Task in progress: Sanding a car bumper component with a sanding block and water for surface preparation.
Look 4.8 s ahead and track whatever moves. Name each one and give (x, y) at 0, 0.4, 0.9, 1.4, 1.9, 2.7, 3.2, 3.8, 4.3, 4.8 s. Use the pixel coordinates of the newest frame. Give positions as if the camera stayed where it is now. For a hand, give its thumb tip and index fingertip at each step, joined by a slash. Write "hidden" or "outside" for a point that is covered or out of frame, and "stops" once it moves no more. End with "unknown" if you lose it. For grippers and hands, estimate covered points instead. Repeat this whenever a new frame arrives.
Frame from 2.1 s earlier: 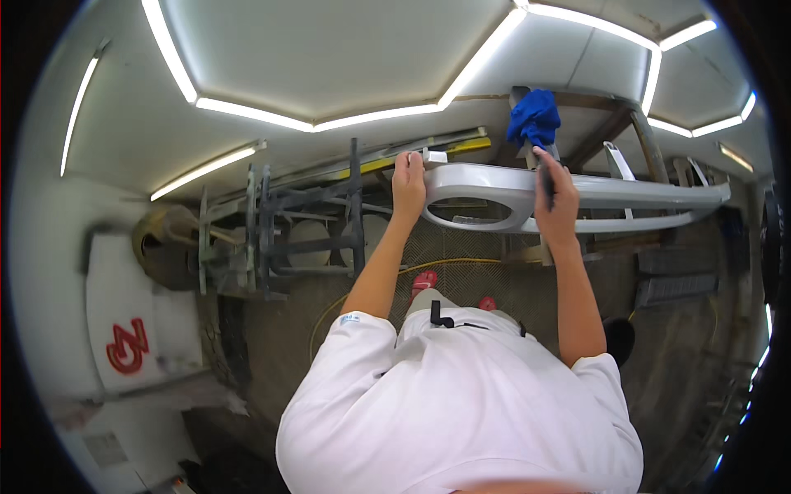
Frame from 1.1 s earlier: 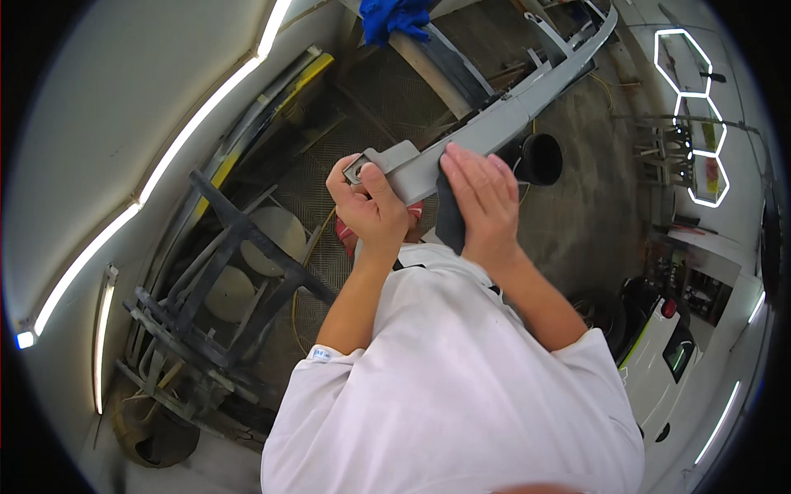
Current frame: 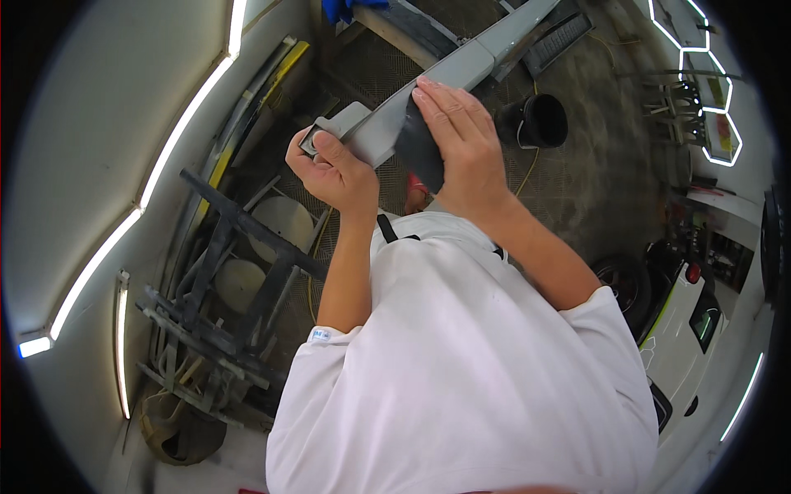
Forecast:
black sandpaper sheet: (418, 146) (435, 141) (479, 110) (443, 120) (504, 79) (472, 108) (416, 148) (413, 152) (435, 121) (436, 130)
silver-grey car bumper component: (470, 64) (466, 57) (488, 49) (477, 41) (498, 39) (487, 48) (462, 64) (467, 59) (482, 51) (483, 54)
left hand: (321, 131)/(307, 124) (318, 126)/(308, 120) (313, 128)/(304, 120) (298, 131)/(295, 126) (299, 127)/(298, 118) (303, 118)/(305, 108) (297, 119)/(309, 95) (296, 118)/(320, 96) (292, 122)/(313, 93) (297, 133)/(311, 100)
right hand: (440, 132)/(431, 77) (434, 132)/(421, 86) (457, 113)/(442, 73) (444, 106)/(429, 77) (476, 80)/(461, 49) (447, 105)/(408, 86) (421, 124)/(379, 117) (423, 126)/(374, 122) (427, 116)/(384, 105) (437, 123)/(410, 95)

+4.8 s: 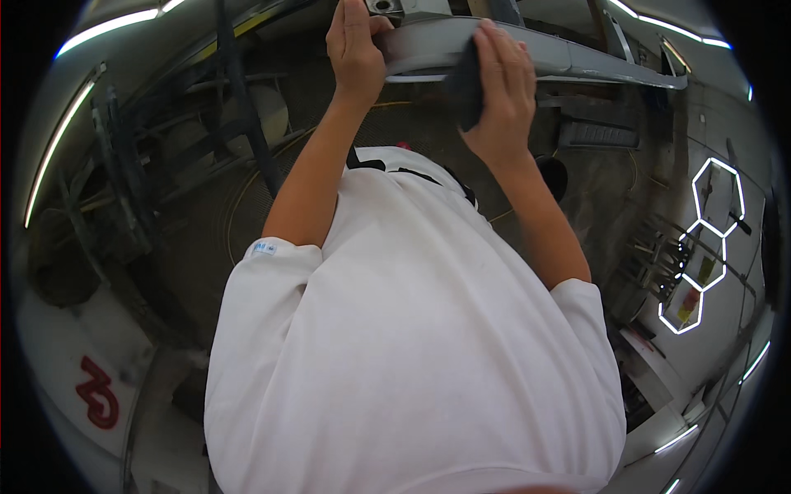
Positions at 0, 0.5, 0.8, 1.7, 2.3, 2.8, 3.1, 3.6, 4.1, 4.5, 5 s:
black sandpaper sheet: (465, 84) (458, 96) (464, 98) (510, 126) (537, 102) (525, 109) (559, 101) (425, 110) (536, 95) (515, 98) (537, 101)
silver-grey car bumper component: (551, 54) (550, 60) (554, 65) (556, 76) (569, 68) (568, 69) (567, 68) (557, 70) (570, 68) stops
left hand: (346, 2)/outside (338, 8)/(371, 0) (340, 16)/(371, 8) (381, 17)/(401, 12) (379, 17)/(401, 14) (366, 25)/(387, 17) (355, 29)/(380, 22) (346, 19)/(370, 17) (350, 21)/(375, 17) (352, 24)/(376, 19) (346, 21)/(372, 14)
right hand: (468, 83)/(468, 36) (472, 92)/(490, 43) (478, 96)/(501, 47) (511, 110)/(538, 63) (526, 96)/(545, 58) (530, 112)/(539, 57) (537, 119)/(559, 63) (457, 115)/(482, 59) (515, 106)/(535, 51) (515, 115)/(539, 58) (519, 117)/(556, 68)

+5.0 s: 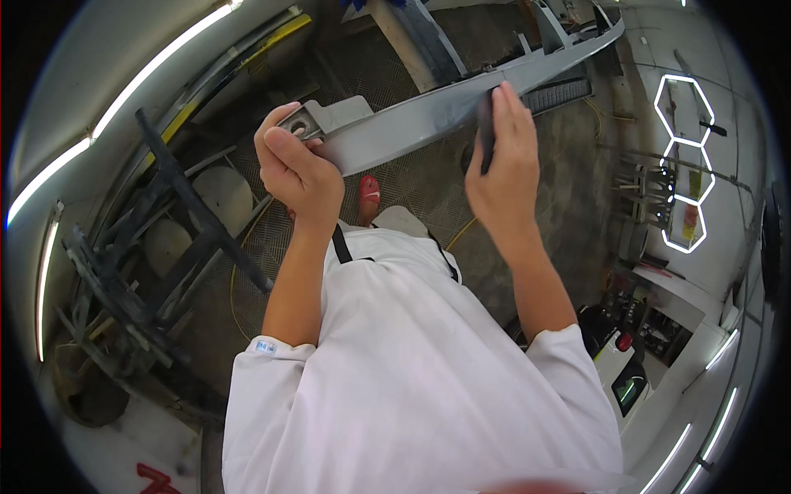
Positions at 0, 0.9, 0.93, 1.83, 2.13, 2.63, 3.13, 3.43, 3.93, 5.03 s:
black sandpaper sheet: (486, 131) (475, 147) (504, 139) outside outside outside (424, 104) (392, 118) (430, 94) (403, 80)
silver-grey car bumper component: (509, 78) (494, 85) (504, 81) (513, 67) (513, 67) (513, 67) (516, 68) (518, 71) (530, 74) (522, 70)
left hand: (266, 128)/(290, 101) (286, 111)/(305, 90) (287, 111)/(308, 89) (422, 39)/(370, 50) (440, 8)/(415, 16) outside (404, 114)/(379, 88) (412, 128)/(363, 105) (422, 120)/(363, 102) (418, 98)/(352, 95)
right hand: (471, 151)/(496, 90) (467, 137)/(465, 94) (490, 132)/(486, 94) outside outside (410, 7)/(401, 1) (406, 54)/(426, 63) (410, 60)/(434, 69) (423, 55)/(446, 62) (406, 78)/(413, 64)

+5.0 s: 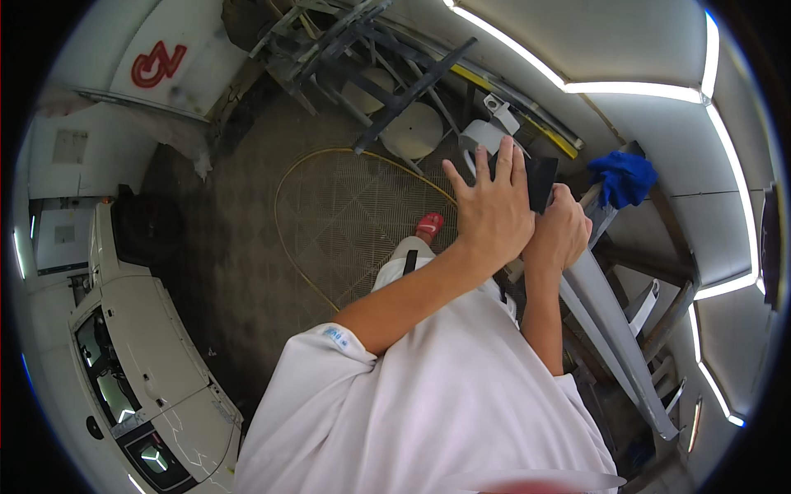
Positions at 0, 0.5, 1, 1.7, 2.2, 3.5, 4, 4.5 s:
black sandpaper sheet: (531, 182) (520, 150) (526, 142) (507, 143) (512, 162) (521, 156) (539, 168) (547, 205)
silver-grey car bumper component: (583, 274) (587, 281) (589, 276) (595, 279) (596, 281) (601, 281) (608, 289) (599, 299)
left hand: (524, 200)/(508, 147) (520, 168)/(506, 128) (532, 170)/(513, 127) (513, 159)/(503, 140) (511, 170)/(506, 152) (519, 175)/(515, 137) (527, 192)/(523, 139) (524, 210)/(518, 150)
right hand: (532, 175)/(548, 192) (548, 178)/(564, 199) (563, 185)/(573, 222) (577, 203)/(580, 237) (581, 212)/(579, 245) (581, 200)/(582, 235) (578, 198)/(584, 235) (559, 198)/(567, 228)

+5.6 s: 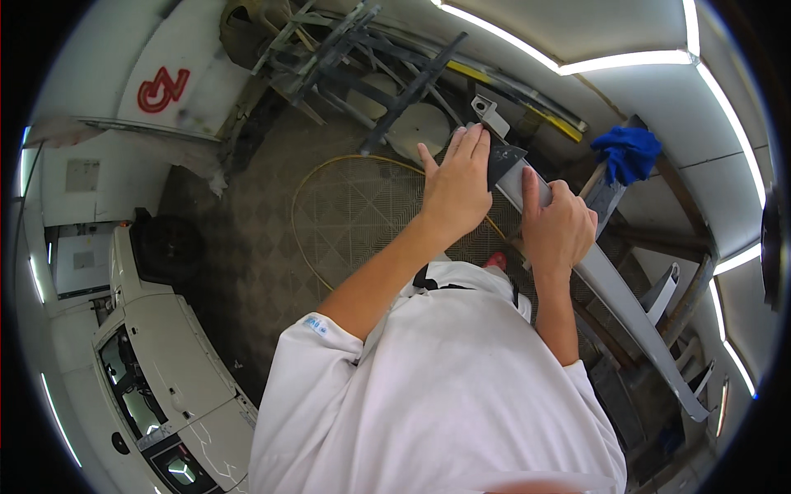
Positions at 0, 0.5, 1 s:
black sandpaper sheet: (501, 161) (494, 156) (510, 147)
left hand: (481, 185)/(485, 134) (484, 177)/(481, 136) (504, 179)/(492, 132)
right hand: (529, 176)/(549, 197) (529, 176)/(550, 197) (546, 175)/(567, 202)

